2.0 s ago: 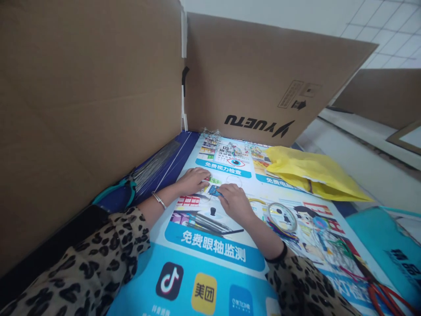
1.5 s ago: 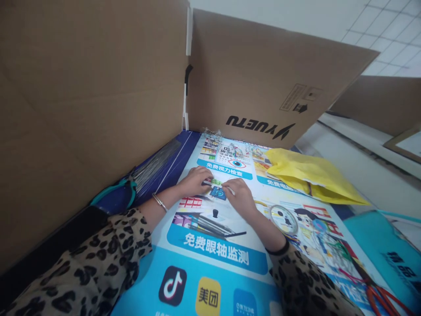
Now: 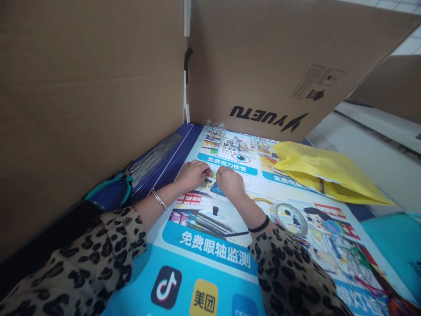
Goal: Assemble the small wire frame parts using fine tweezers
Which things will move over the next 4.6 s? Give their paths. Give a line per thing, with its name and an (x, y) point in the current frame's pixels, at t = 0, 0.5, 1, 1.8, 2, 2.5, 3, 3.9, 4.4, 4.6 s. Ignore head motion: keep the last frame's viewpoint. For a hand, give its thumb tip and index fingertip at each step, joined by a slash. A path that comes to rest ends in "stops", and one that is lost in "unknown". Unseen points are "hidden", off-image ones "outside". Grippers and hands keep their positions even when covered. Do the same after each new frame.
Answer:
small thin wire frame piece: (214, 173) (213, 162) (216, 168) (213, 168) (213, 167) (213, 167) (218, 160) (229, 169) stops
left hand: (205, 173)/(210, 172) (201, 161)/(206, 159) (208, 179)/(216, 171) (206, 177)/(211, 170) (205, 176)/(212, 169) (204, 174)/(210, 168) (209, 167)/(213, 153) (211, 174)/(216, 169) (213, 175)/(217, 166) (215, 176)/(217, 168)
right hand: (220, 174)/(220, 174) (224, 168)/(221, 166) (217, 175)/(216, 172) (220, 175)/(212, 166) (219, 174)/(213, 165) (218, 174)/(213, 166) (230, 165)/(224, 161) (248, 176)/(245, 176) (248, 178)/(244, 175) (250, 180)/(245, 175)

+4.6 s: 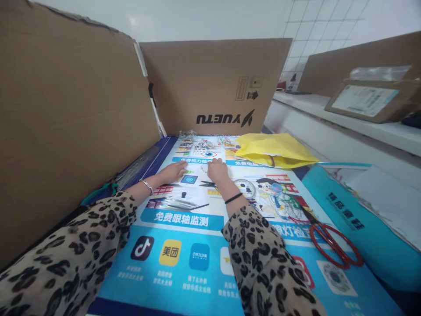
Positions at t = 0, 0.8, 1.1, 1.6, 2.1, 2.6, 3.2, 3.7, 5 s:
small thin wire frame piece: (197, 164) (198, 164) (198, 163) (203, 165) (204, 168) (204, 168) (204, 169) (204, 170) (184, 176)
left hand: (186, 171)/(188, 165) (191, 169)/(189, 161) (191, 169)/(189, 162) (171, 151)/(173, 149) (174, 165)/(178, 160) (166, 163)/(171, 161) (178, 168)/(180, 169) (172, 166)/(176, 162) (174, 174)/(177, 169)
right hand: (212, 168)/(210, 166) (211, 166)/(210, 166) (209, 167)/(210, 165) (208, 168)/(210, 164) (208, 167)/(210, 164) (209, 167)/(210, 164) (209, 168)/(209, 164) (208, 168)/(208, 165) (193, 182)/(192, 182)

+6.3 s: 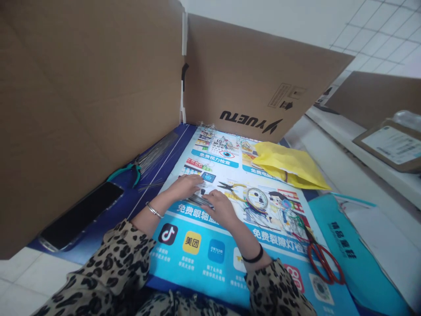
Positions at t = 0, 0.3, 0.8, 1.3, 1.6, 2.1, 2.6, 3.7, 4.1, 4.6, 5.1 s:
left hand: (198, 188)/(205, 182) (195, 183)/(200, 181) (198, 186)/(201, 185) (199, 192)/(203, 192) (198, 196)/(197, 199) (205, 194)/(204, 195) (202, 190)/(200, 191) (197, 188)/(198, 189) (198, 185)/(201, 186) (203, 184)/(203, 185) (203, 184)/(202, 185)
right hand: (202, 206)/(202, 197) (204, 203)/(204, 203) (209, 199)/(208, 202) (210, 196)/(209, 196) (208, 199)/(207, 201) (212, 195)/(211, 195) (208, 190)/(206, 192) (209, 188)/(205, 188) (208, 188)/(205, 187) (205, 186)/(206, 186) (204, 186)/(206, 186)

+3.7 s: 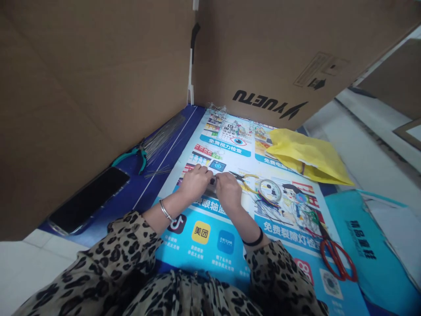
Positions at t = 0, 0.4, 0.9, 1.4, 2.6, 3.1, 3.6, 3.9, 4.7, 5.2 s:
small thin wire frame piece: (214, 177) (216, 177) (215, 175) (215, 173) (215, 174) (211, 169) stops
yellow-handled needle-nose pliers: (246, 180) (246, 180) (246, 180) (246, 180) (246, 180) (246, 179) (243, 176) (242, 173) (230, 180) (225, 181)
left hand: (207, 178)/(207, 179) (208, 175)/(211, 176) (213, 174)/(213, 174) (214, 174)/(212, 175) (215, 175)/(211, 177) (212, 169)/(209, 172) (208, 167)/(206, 172) stops
right hand: (219, 179)/(215, 178) (219, 178)/(215, 177) (216, 176)/(216, 176) (215, 176)/(216, 176) (215, 176)/(216, 176) (245, 181)/(246, 170) (243, 180)/(244, 175) (243, 178)/(244, 174) (227, 181)/(229, 173) (224, 183)/(223, 175)

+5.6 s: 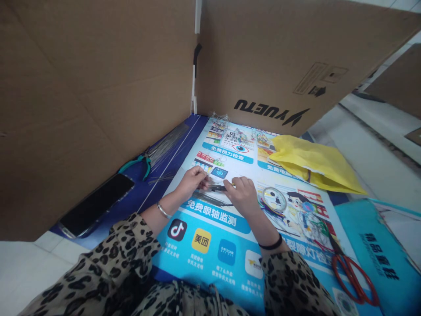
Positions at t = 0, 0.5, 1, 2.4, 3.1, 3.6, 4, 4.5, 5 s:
left hand: (209, 173)/(205, 177) (210, 173)/(206, 177) (212, 176)/(209, 180) (211, 177)/(206, 180) (210, 177)/(206, 180) (211, 177)/(207, 179) (210, 178)/(210, 181) (211, 181)/(213, 183) (210, 178)/(211, 180)
right hand: (225, 190)/(224, 182) (225, 190)/(226, 185) (224, 193)/(227, 192) (222, 190)/(218, 184) (221, 190)/(218, 185) (220, 192)/(221, 189) (220, 194)/(222, 192) (218, 196)/(220, 192) (217, 195)/(219, 189)

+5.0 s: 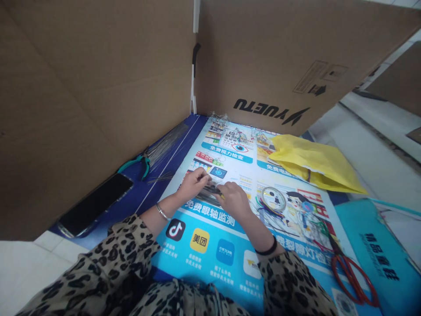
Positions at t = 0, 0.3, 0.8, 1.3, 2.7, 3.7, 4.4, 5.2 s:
small thin wire frame piece: (211, 180) (208, 178) (211, 178) (208, 172) (212, 168) (222, 173) stops
yellow-handled needle-nose pliers: (221, 192) (221, 190) (226, 187) (236, 181) (242, 178) (241, 179) (240, 182) (240, 183)
left hand: (209, 178)/(210, 180) (206, 174)/(206, 177) (209, 177)/(210, 180) (205, 172)/(205, 175) (209, 169)/(212, 170) (219, 175)/(219, 176) (217, 172)/(220, 173) (218, 171)/(221, 173)
right hand: (216, 194)/(218, 189) (216, 193)/(218, 187) (220, 187)/(223, 183) (229, 181)/(232, 181) (236, 176)/(236, 178) (235, 177)/(235, 178) (234, 180)/(235, 179) (233, 181)/(234, 180)

